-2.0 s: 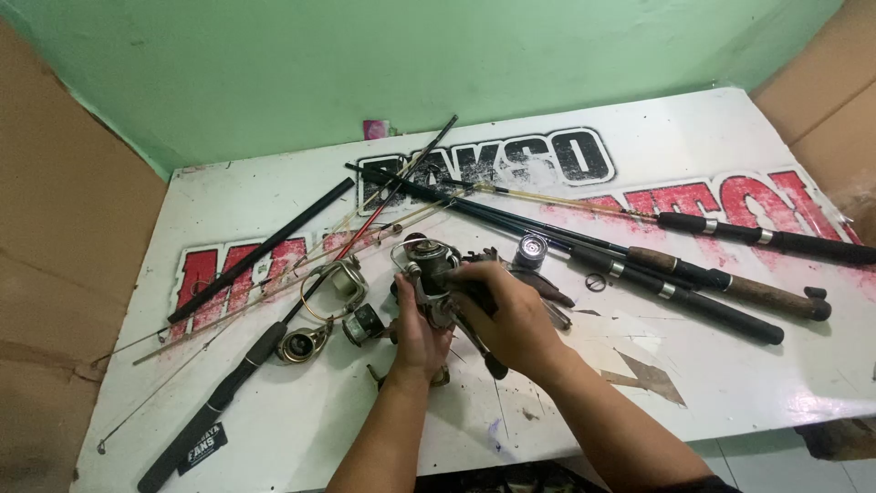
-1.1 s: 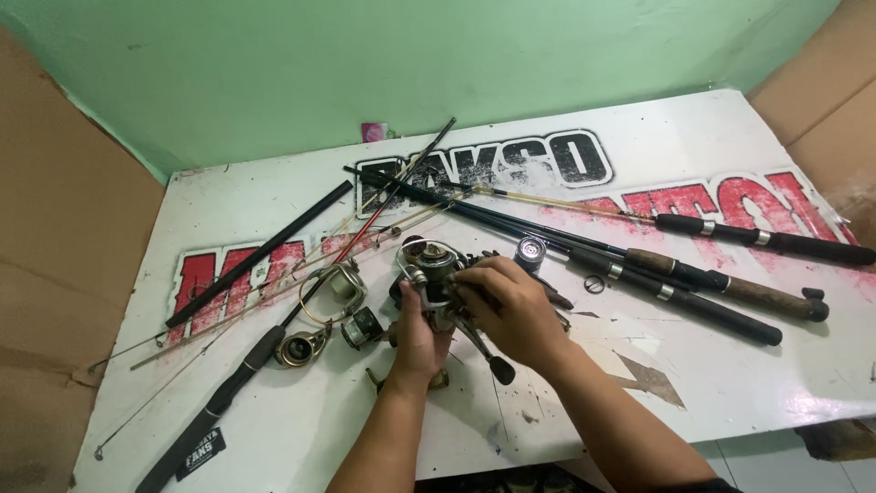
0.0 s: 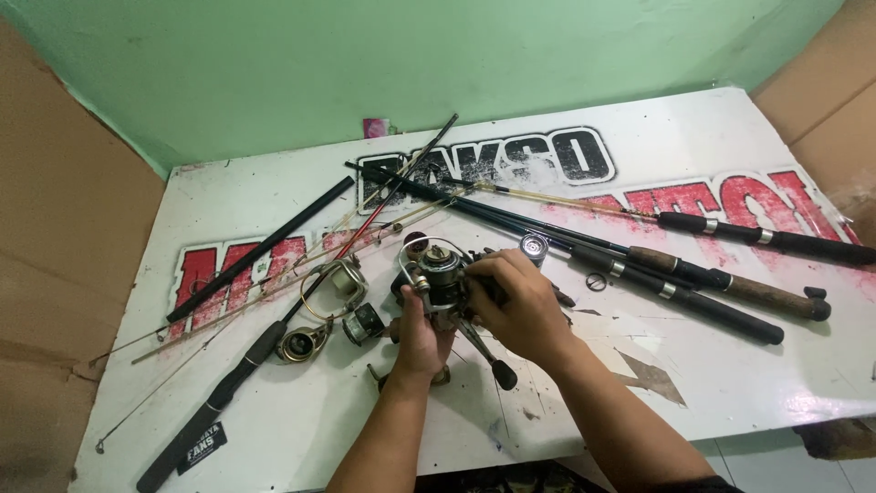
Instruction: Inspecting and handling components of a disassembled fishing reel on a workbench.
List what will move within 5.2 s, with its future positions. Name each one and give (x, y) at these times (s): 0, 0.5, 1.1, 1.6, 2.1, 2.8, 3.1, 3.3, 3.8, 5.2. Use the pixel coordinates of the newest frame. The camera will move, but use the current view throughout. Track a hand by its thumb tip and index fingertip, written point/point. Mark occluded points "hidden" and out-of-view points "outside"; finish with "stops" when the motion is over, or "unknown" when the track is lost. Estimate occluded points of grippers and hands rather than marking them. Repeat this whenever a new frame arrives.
small dark hand tool: (489, 289) (482, 301) (479, 304) (478, 313) (484, 301) (486, 305) (489, 302) (493, 302) (478, 316) (499, 299)
left hand: (397, 279)/(444, 256) (400, 285)/(448, 269) (411, 287)/(443, 267) (408, 288)/(440, 266) (403, 286)/(442, 266) (403, 286)/(450, 273) (404, 286)/(448, 270) (407, 288)/(451, 268) (404, 291)/(445, 270) (410, 289)/(443, 260)
right hand: (473, 283)/(469, 270) (465, 297)/(462, 285) (463, 299)/(458, 287) (461, 309)/(459, 299) (466, 297)/(464, 287) (468, 296)/(463, 283) (471, 297)/(463, 282) (473, 292)/(467, 279) (459, 308)/(457, 298) (482, 291)/(478, 277)

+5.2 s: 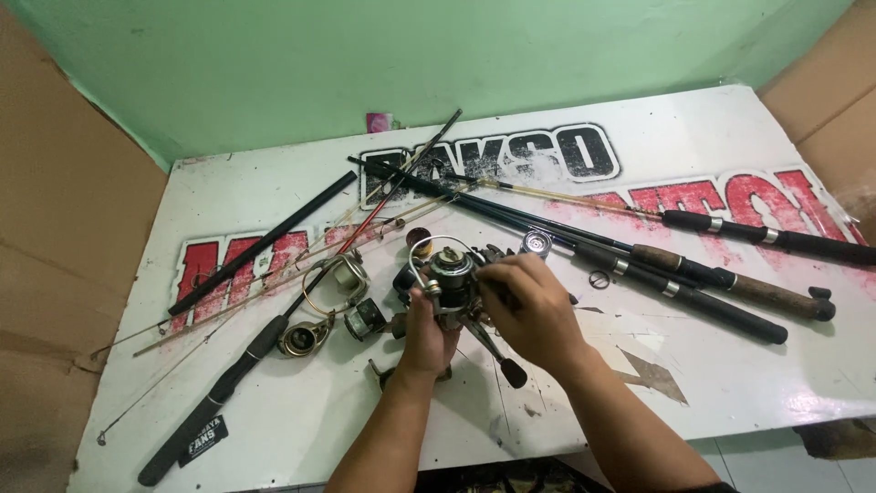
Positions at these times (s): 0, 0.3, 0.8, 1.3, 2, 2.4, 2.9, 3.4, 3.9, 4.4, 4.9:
small dark hand tool: (502, 294) (492, 301) (496, 298) (496, 299) (486, 308) (495, 299) (487, 306) (482, 304) (491, 297) (477, 304) (497, 289)
left hand: (412, 284)/(445, 255) (416, 290)/(444, 260) (407, 290)/(445, 257) (444, 289)/(441, 256) (435, 289)/(432, 259) (439, 291)/(432, 258) (437, 293)/(421, 260) (439, 295)/(426, 263) (450, 297)/(428, 262) (441, 295)/(435, 266) (458, 278)/(448, 243)
right hand: (485, 286)/(481, 273) (470, 291)/(468, 277) (477, 289)/(473, 275) (475, 287)/(472, 273) (467, 298)/(464, 285) (475, 287)/(471, 274) (466, 296)/(463, 282) (465, 295)/(461, 282) (471, 287)/(467, 274) (460, 294)/(459, 280) (475, 274)/(470, 262)

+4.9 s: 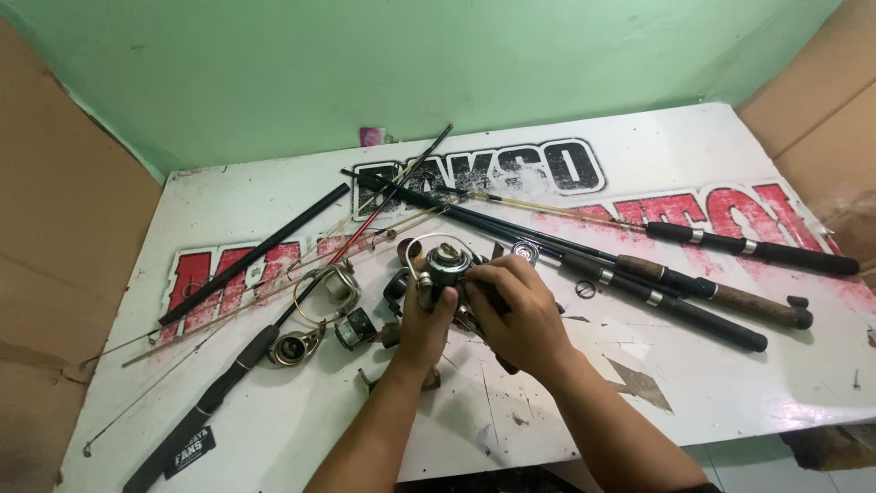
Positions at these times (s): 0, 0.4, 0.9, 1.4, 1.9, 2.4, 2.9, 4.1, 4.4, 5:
left hand: (454, 287)/(445, 253) (459, 277)/(446, 244) (442, 273)/(447, 254) (450, 276)/(453, 254) (450, 278)/(441, 249) (436, 268)/(433, 244) (440, 270)/(436, 246) (429, 272)/(441, 252) stops

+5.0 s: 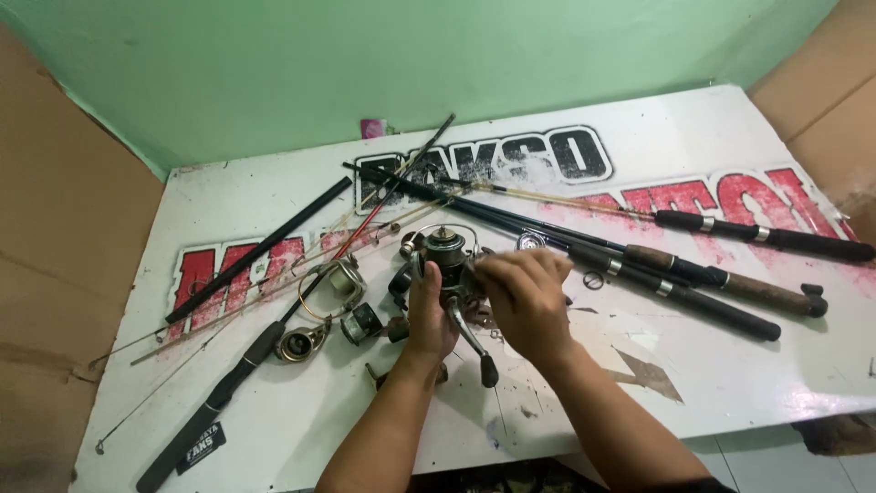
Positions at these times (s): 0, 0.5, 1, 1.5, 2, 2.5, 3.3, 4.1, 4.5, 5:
silver and black spinning reel: (445, 267) (445, 266) (462, 263) (464, 260) (466, 260) (465, 262) (464, 265) (457, 266) (451, 266) (449, 266)
small dark hand tool: hidden hidden (498, 281) (493, 283) (485, 308) (499, 289) (502, 287) (497, 311) (490, 319) (484, 324)
left hand: (427, 267)/(441, 244) (430, 266)/(445, 245) (460, 265)/(446, 239) (454, 270)/(448, 239) (436, 268)/(445, 240) (435, 266)/(448, 239) (437, 271)/(455, 243) (452, 273)/(439, 242) (453, 264)/(450, 242) (442, 268)/(428, 241)
right hand: (479, 271)/(476, 266) (477, 278)/(469, 272) (475, 279)/(478, 266) (480, 278)/(476, 268) (471, 302)/(464, 291) (490, 284)/(483, 272) (491, 274)/(484, 267) (479, 304)/(473, 296) (478, 308)/(466, 307) (470, 311)/(463, 312)

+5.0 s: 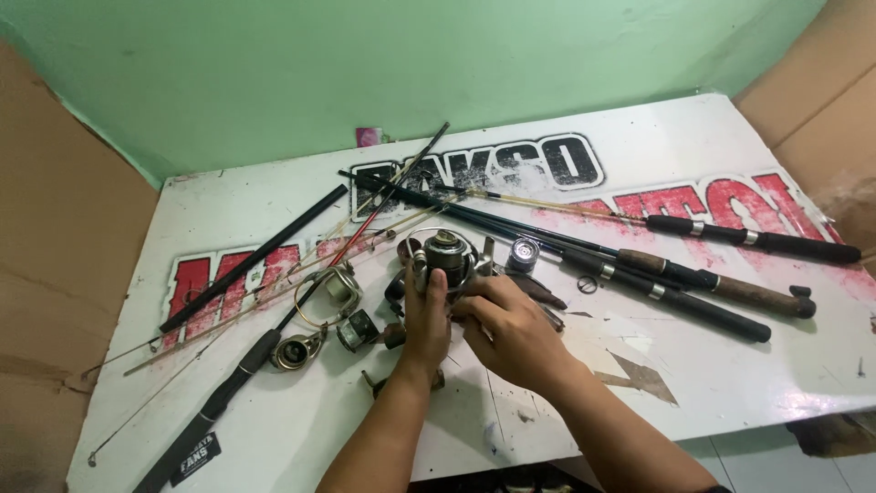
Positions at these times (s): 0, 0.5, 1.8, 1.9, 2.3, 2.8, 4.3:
silver and black spinning reel: (446, 270) (441, 268) (417, 268) (417, 268) (429, 270) (459, 278) (436, 270)
small dark hand tool: (482, 327) (480, 331) (485, 346) (487, 346) (506, 310) (521, 299) (496, 309)
left hand: (440, 272)/(426, 246) (427, 268)/(408, 239) (401, 263)/(399, 247) (399, 265)/(399, 249) (402, 255)/(427, 246) (466, 292)/(454, 256) (461, 289)/(435, 252)
right hand: (467, 315)/(460, 316) (463, 319)/(453, 319) (465, 329)/(462, 324) (468, 329)/(464, 325) (479, 309)/(475, 292) (495, 313)/(487, 304) (473, 293)/(462, 285)

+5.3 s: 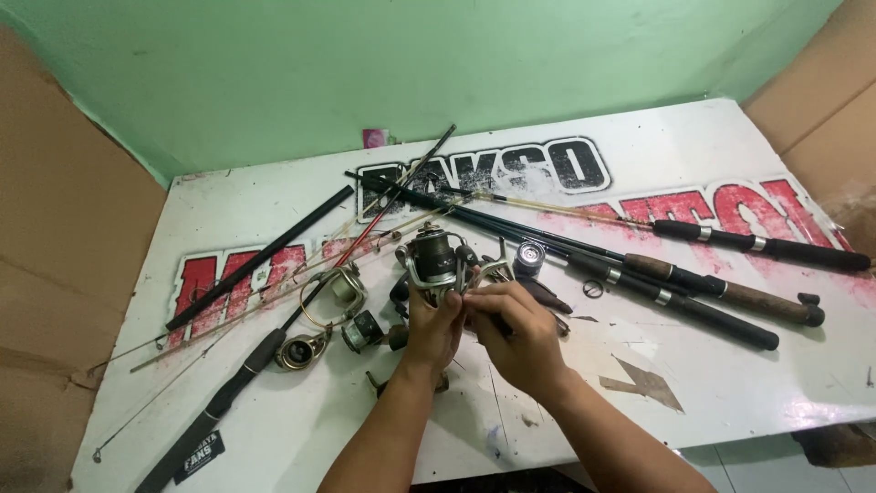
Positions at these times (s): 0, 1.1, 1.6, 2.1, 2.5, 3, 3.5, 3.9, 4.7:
silver and black spinning reel: (437, 271) (433, 267) (432, 271) (427, 269) (424, 268) (407, 269) (406, 273) stops
small dark hand tool: (497, 323) (491, 324) (481, 332) (476, 331) (474, 319) hidden hidden hidden hidden
left hand: (454, 295)/(432, 254) (447, 290)/(432, 257) (450, 284)/(435, 254) (441, 281)/(436, 252) (435, 294)/(428, 252) (418, 283)/(416, 259) (420, 284)/(404, 258) (419, 285)/(402, 257) (432, 291)/(406, 256)
right hand: (469, 307)/(467, 302) (468, 306)/(458, 302) (460, 312)/(452, 311) (459, 309)/(445, 309) (456, 301)/(446, 298) (432, 312)/(424, 308) (450, 303)/(438, 295) (448, 312)/(437, 307) (453, 294)/(441, 288)

